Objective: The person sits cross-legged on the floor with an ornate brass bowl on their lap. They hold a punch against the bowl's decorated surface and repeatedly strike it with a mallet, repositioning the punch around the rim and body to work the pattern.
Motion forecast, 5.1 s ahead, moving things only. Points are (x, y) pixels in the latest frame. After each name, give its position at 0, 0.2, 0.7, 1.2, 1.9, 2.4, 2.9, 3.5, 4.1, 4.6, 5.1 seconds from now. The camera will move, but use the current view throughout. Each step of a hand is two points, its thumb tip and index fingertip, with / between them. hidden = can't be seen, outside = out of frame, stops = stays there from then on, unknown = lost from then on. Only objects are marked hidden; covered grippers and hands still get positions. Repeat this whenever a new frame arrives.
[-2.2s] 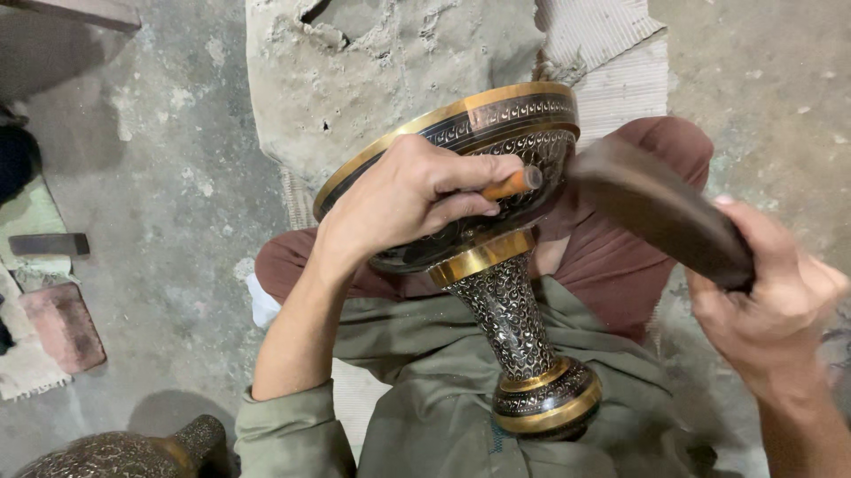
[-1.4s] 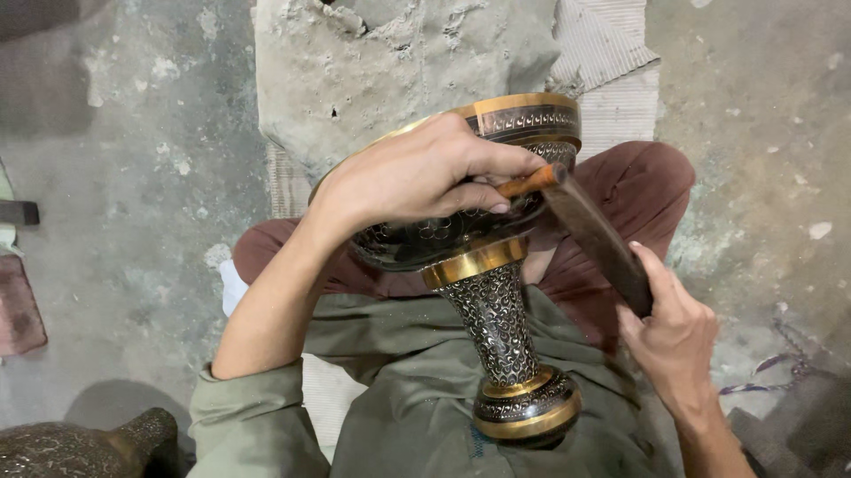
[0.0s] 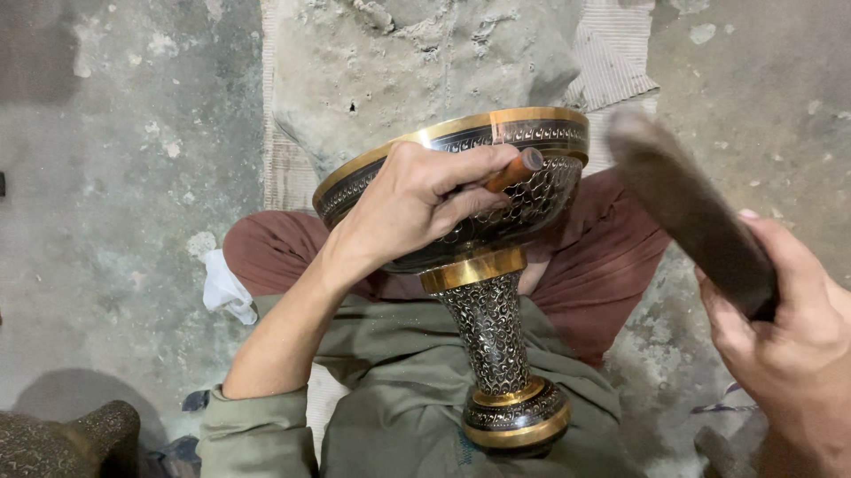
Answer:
orange-handled metal punch: (512, 173) (525, 186) (534, 179) (544, 199) (512, 159) (463, 166) (523, 140) (534, 151) (504, 135) (453, 153) (454, 157)
flat wooden mallet: (694, 212) (641, 235) (632, 267) (638, 260) (702, 177) (682, 98) (649, 195) (762, 151) (724, 97) (640, 80) (630, 149)
left hand: (497, 202)/(516, 158) (504, 208)/(536, 168) (514, 209)/(559, 171) (511, 220)/(560, 189) (490, 191)/(516, 145) (470, 185)/(466, 143) (516, 173)/(529, 108) (511, 179)/(543, 134) (501, 171)/(503, 111) (480, 168)/(456, 139) (482, 177)/(459, 176)
right hand: (702, 270)/(745, 225) (684, 278)/(734, 237) (629, 304)/(663, 267) (643, 289)/(686, 263) (741, 241)/(753, 170) (781, 175)/(757, 111) (715, 250)/(707, 187) (756, 241)/(778, 178) (817, 182)/(812, 110) (791, 101)/(767, 38) (804, 122)/(757, 71)

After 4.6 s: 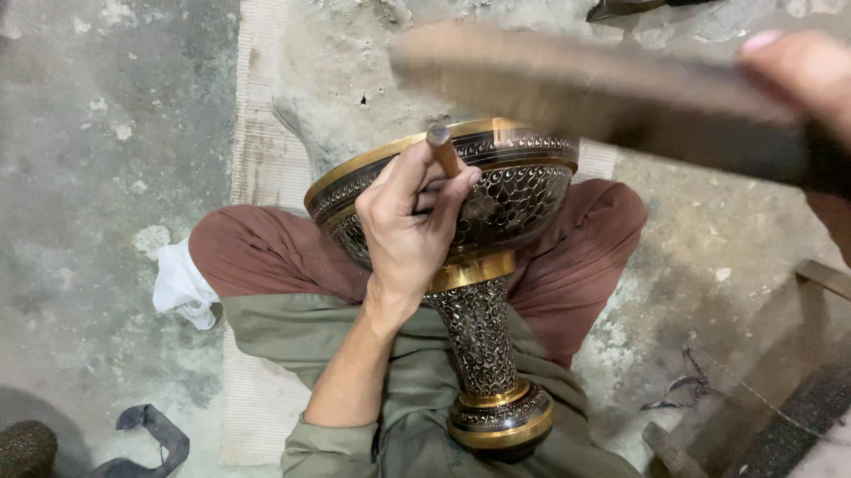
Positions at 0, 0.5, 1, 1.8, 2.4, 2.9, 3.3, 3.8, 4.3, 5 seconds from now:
orange-handled metal punch: (447, 155) (448, 160) (449, 164) (428, 170) (444, 173) (470, 148) (473, 151) (473, 163) (512, 149) (522, 156)
flat wooden mallet: (625, 101) (614, 163) (646, 114) (619, 150) (602, 135) (654, 130) (640, 142) (651, 123) (623, 200) (655, 194)
left hand: (472, 172)/(452, 142) (475, 181)/(453, 179) (483, 166)/(453, 151) (463, 171)/(420, 150) (467, 174)/(445, 174) (483, 173)/(468, 128) (476, 177)/(470, 127) (479, 189)/(472, 146) (496, 185)/(516, 126) (500, 187)/(529, 143)
right hand: (750, 130)/(736, 74) (761, 149)/(727, 101) (770, 134)/(731, 86) (764, 160)/(716, 112) (757, 131)/(726, 72) (761, 163)/(752, 89) (750, 174)/(745, 107) (745, 185)/(746, 132) (679, 252)/(681, 198) (695, 254)/(733, 206)

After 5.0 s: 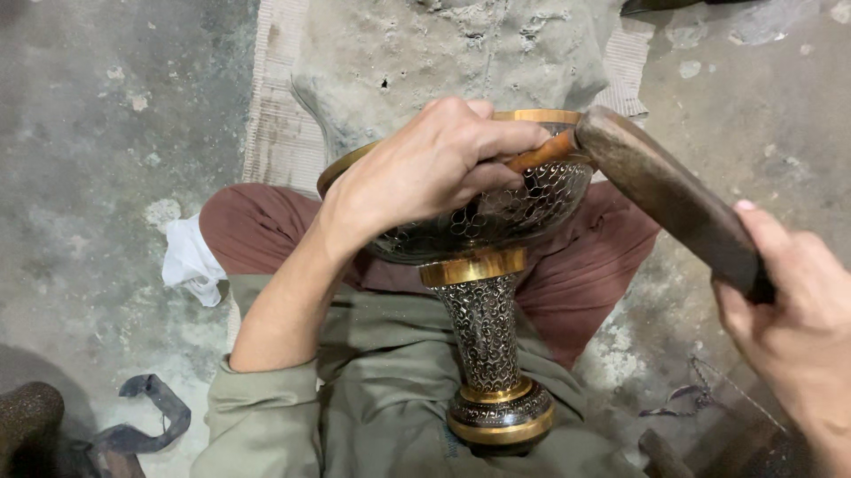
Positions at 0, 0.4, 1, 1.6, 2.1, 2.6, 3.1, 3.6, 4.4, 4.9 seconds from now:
orange-handled metal punch: (543, 153) (503, 137) (460, 151) (433, 155) (454, 148) (526, 145) (544, 170) (525, 150) (449, 156) (472, 161)
flat wooden mallet: (675, 199) (672, 152) (653, 89) (661, 114) (595, 91) (662, 175) (721, 224) (698, 180) (616, 72) (650, 76)
left hand: (516, 183)/(551, 139) (502, 169)/(508, 117) (488, 169)/(459, 146) (471, 158)/(452, 157) (483, 166)/(461, 160) (506, 179)/(539, 105) (505, 198)/(563, 153) (505, 183)/(531, 123) (479, 172)/(445, 143) (490, 184)/(473, 140)
right hand: (712, 263)/(757, 217) (788, 222)/(784, 157) (790, 177)/(776, 125) (780, 142)/(747, 91) (766, 126)/(736, 62) (747, 244)/(745, 173) (721, 264)/(757, 221) (748, 248)/(774, 183) (706, 153)/(708, 61) (743, 192)/(762, 113)

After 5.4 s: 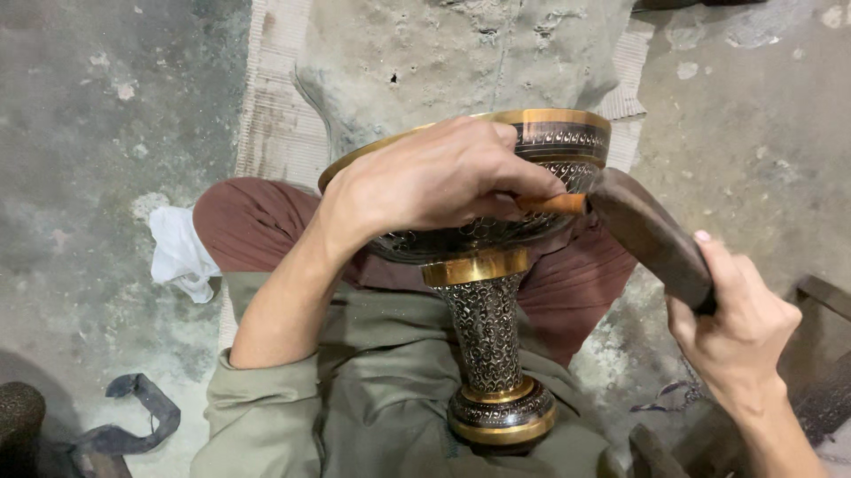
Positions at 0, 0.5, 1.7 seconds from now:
orange-handled metal punch: (552, 203) (521, 169) (291, 184)
flat wooden mallet: (654, 239) (688, 186) (694, 191)
left hand: (516, 218)/(560, 198) (503, 204)/(529, 158) (333, 174)/(315, 159)
right hand: (683, 269)/(724, 236) (748, 266)/(758, 194) (654, 258)/(677, 229)

